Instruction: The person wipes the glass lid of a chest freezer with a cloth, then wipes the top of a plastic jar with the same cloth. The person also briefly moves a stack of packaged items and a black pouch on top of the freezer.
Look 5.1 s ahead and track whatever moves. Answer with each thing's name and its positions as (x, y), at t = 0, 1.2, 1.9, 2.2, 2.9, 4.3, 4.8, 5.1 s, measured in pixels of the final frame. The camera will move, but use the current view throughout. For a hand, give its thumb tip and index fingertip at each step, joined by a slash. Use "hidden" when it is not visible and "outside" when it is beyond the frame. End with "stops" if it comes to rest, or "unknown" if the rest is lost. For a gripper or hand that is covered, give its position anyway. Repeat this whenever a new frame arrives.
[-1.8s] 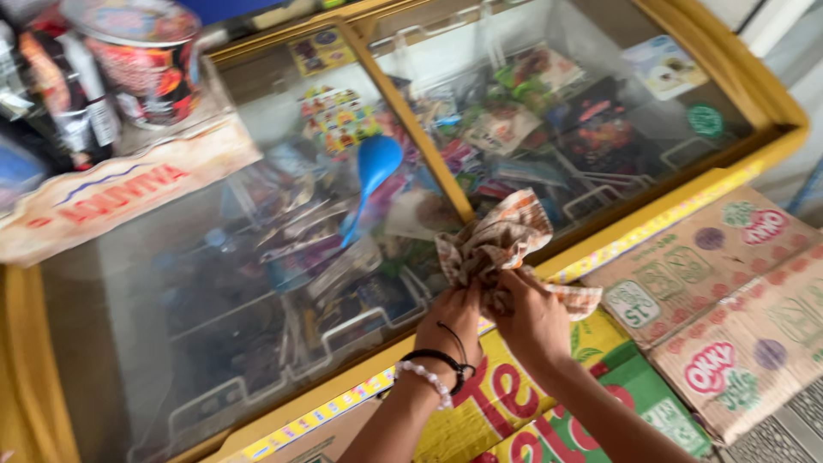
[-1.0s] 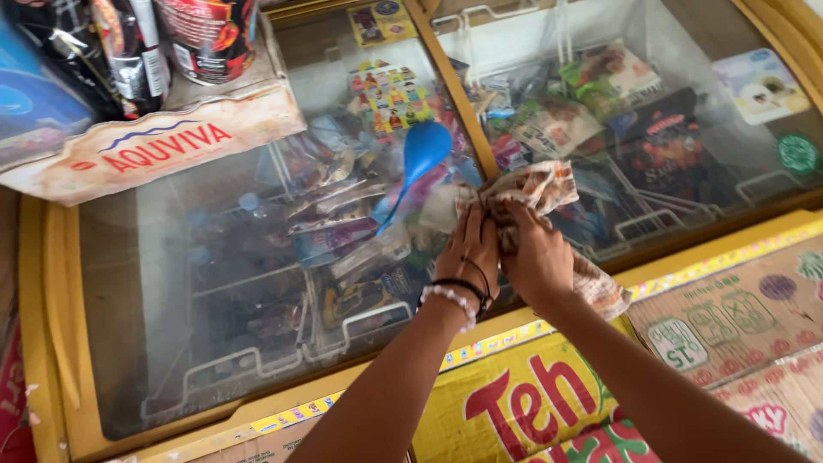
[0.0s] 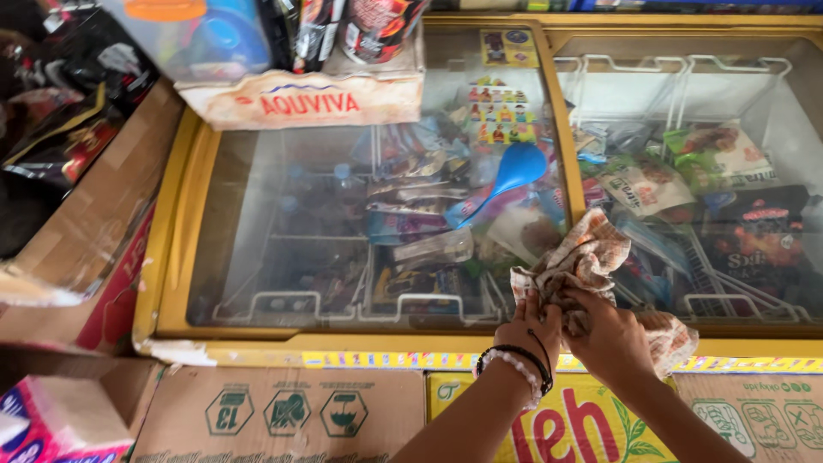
orange and white checked cloth: (581, 273) (269, 304) (233, 304) (239, 338) (246, 341) (310, 340) (196, 349) (193, 350)
left hand: (552, 343)/(547, 304) (269, 378)/(260, 338) (246, 372)/(237, 355) (264, 404)/(228, 373) (257, 402)/(233, 369) (320, 405)/(305, 376) (212, 407)/(191, 377) (208, 410)/(186, 379)
right hand: (564, 326)/(570, 293) (271, 360)/(256, 336) (269, 352)/(235, 337) (316, 381)/(269, 363) (302, 365)/(261, 362) (364, 368)/(326, 358) (240, 371)/(202, 361) (235, 364)/(203, 363)

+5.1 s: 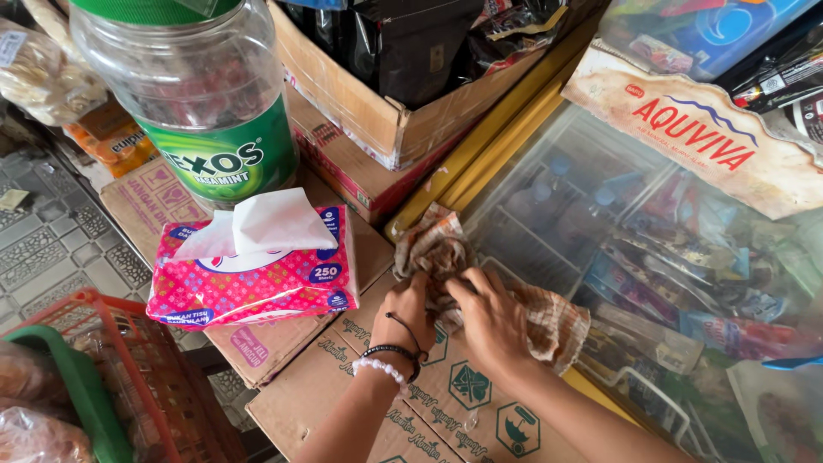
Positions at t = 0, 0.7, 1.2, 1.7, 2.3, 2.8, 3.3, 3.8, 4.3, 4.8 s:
orange and white checked cloth: (450, 264) (538, 330) (468, 276) (445, 250) (522, 325) (525, 326) (453, 253) (454, 205) (487, 159) (458, 19)
left hand: (425, 316)/(426, 278) (504, 383)/(509, 350) (450, 338)/(446, 296) (426, 299)/(417, 267) (500, 375)/(504, 352) (492, 380)/(499, 348) (434, 302)/(424, 255) (437, 233)/(438, 222) (411, 112)/(401, 102) (370, 40)/(379, 40)
right hand: (476, 303)/(452, 280) (559, 398)/(537, 357) (506, 324)/(477, 297) (454, 291)/(442, 263) (548, 399)/(530, 351) (554, 395)/(530, 353) (469, 297)/(462, 265) (454, 246)/(465, 221) (499, 158)/(523, 161) (400, 77)/(407, 5)

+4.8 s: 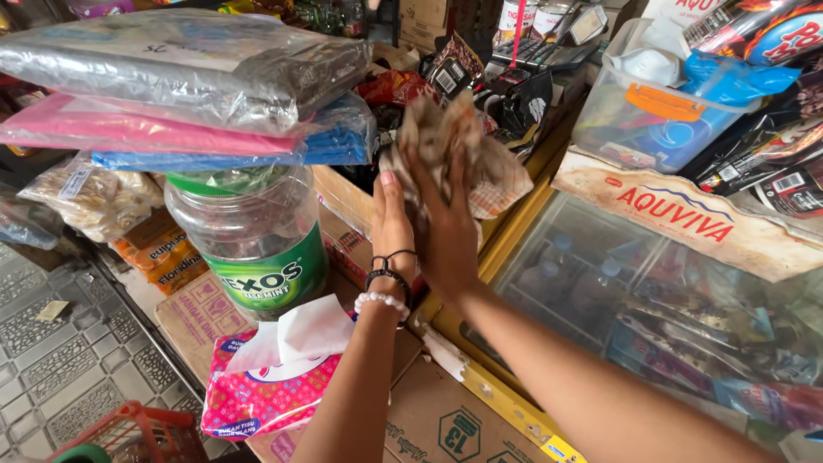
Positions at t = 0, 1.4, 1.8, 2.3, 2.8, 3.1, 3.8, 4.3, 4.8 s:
orange and white checked cloth: (457, 161) (472, 269) (474, 172) (465, 221) (501, 248) (466, 214) (533, 232) (549, 217) (500, 258)
left hand: (386, 178)/(391, 170) (405, 164)/(393, 154) (405, 151)/(389, 158) (431, 197)/(399, 176) (429, 207)/(404, 174) (413, 208)/(400, 183) (507, 270)/(485, 214) (522, 284)/(529, 222) (492, 309)/(495, 278)
right hand: (413, 206)/(415, 157) (489, 257)/(510, 237) (414, 222)/(416, 183) (418, 263)/(431, 235) (481, 246)/(488, 245) (439, 263)/(438, 223) (525, 285)/(517, 268) (538, 283)/(524, 260) (506, 335)/(504, 298)

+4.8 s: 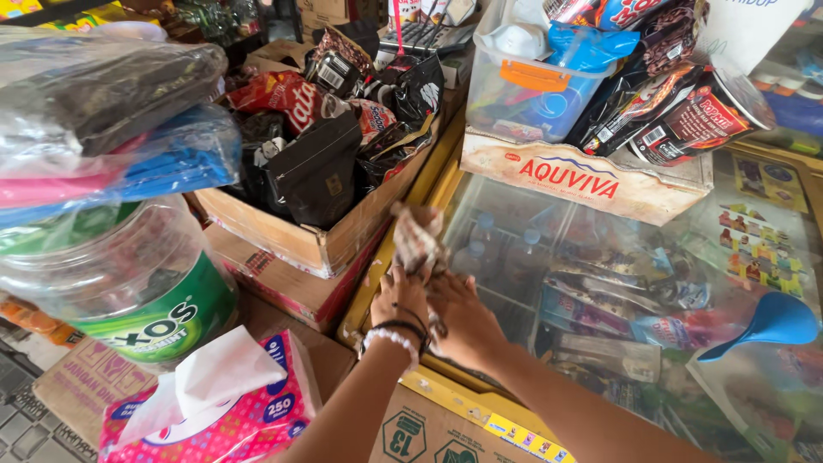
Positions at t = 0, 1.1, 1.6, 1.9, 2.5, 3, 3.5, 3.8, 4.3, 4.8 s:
orange and white checked cloth: (418, 251) (383, 299) (397, 308) (440, 339) (471, 349) (405, 314) (452, 355) (490, 368) (495, 372) (498, 369)
blue plastic ladle: (769, 325) (769, 325) (769, 325) (769, 325) (769, 325) (769, 325) (769, 325) (769, 325) (768, 324) (584, 334)
left hand: (420, 303)/(418, 271) (379, 351)/(364, 317) (402, 360)/(391, 338) (451, 382)/(442, 367) (475, 425)/(460, 375) (405, 370)/(398, 330) (453, 402)/(450, 351) (487, 436)/(492, 351) (490, 426)/(487, 358) (489, 390)/(472, 347)
right hand: (436, 326)/(428, 290) (370, 359)/(377, 342) (392, 387)/(399, 360) (458, 432)/(451, 389) (478, 413)/(477, 395) (406, 374)/(403, 348) (469, 385)/(462, 352) (616, 310)/(643, 279) (704, 346)/(703, 323) (595, 378)/(584, 348)

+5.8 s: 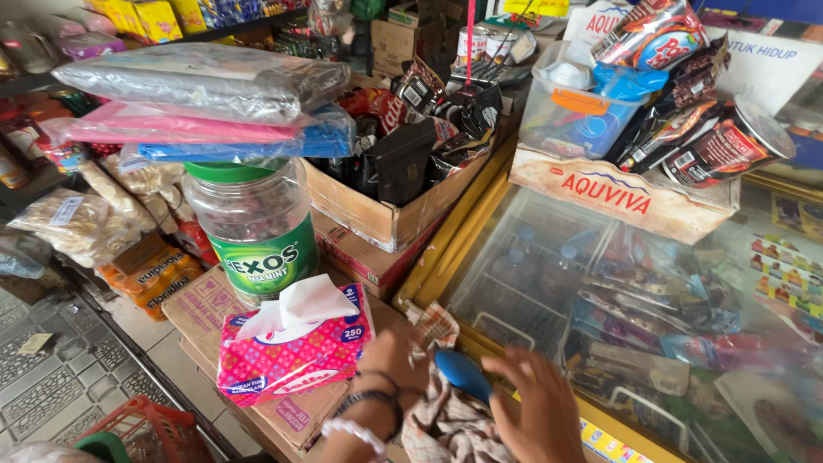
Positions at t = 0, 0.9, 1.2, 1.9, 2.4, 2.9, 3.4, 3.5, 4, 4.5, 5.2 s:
stack of packaged raincoats: (212, 100) (234, 110) (234, 111) (242, 112) (250, 97) (276, 62) (361, 98) (386, 109) (548, 202) (724, 364) outside
left hand: (428, 357)/(418, 339) (222, 118)/(216, 133) (120, 92)/(94, 112) (48, 62)/(115, 115) (111, 66)/(138, 80) (118, 35)/(144, 43) (225, 95)/(231, 93) (248, 105)/(252, 104) (442, 205)/(429, 205) (620, 377)/(604, 346) outside/(680, 456)
right hand: (495, 390)/(490, 358) (324, 96)/(351, 111) (324, 73)/(340, 129) (303, 44)/(318, 116) (295, 81)/(308, 87) (334, 50)/(340, 47) (438, 108)/(457, 93) (462, 119)/(485, 104) (668, 255)/(683, 220) outside outside

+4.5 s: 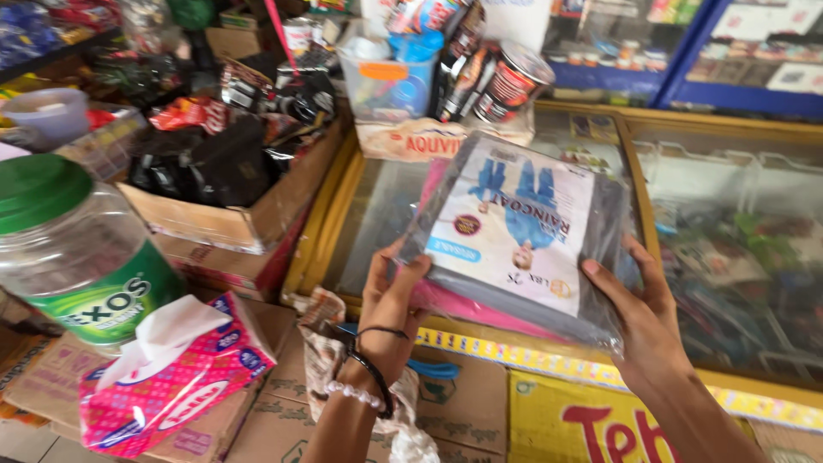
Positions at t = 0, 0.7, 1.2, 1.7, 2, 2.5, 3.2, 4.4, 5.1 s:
stack of packaged raincoats: (521, 234) (630, 319) (664, 311) (747, 403) (794, 448) outside outside hidden hidden
left hand: (424, 261)/(415, 245) (527, 332)/(515, 314) (562, 324)/(548, 305) (629, 387)/(615, 364) (677, 426)/(655, 399) outside/(692, 461) outside/(687, 407) (368, 281)/(352, 246) (44, 252)/(20, 259)
right hand: (596, 274)/(619, 237) (701, 381)/(730, 349) (729, 372)/(764, 345) outside outside outside outside (372, 282)/(364, 251) (92, 211)/(116, 201)

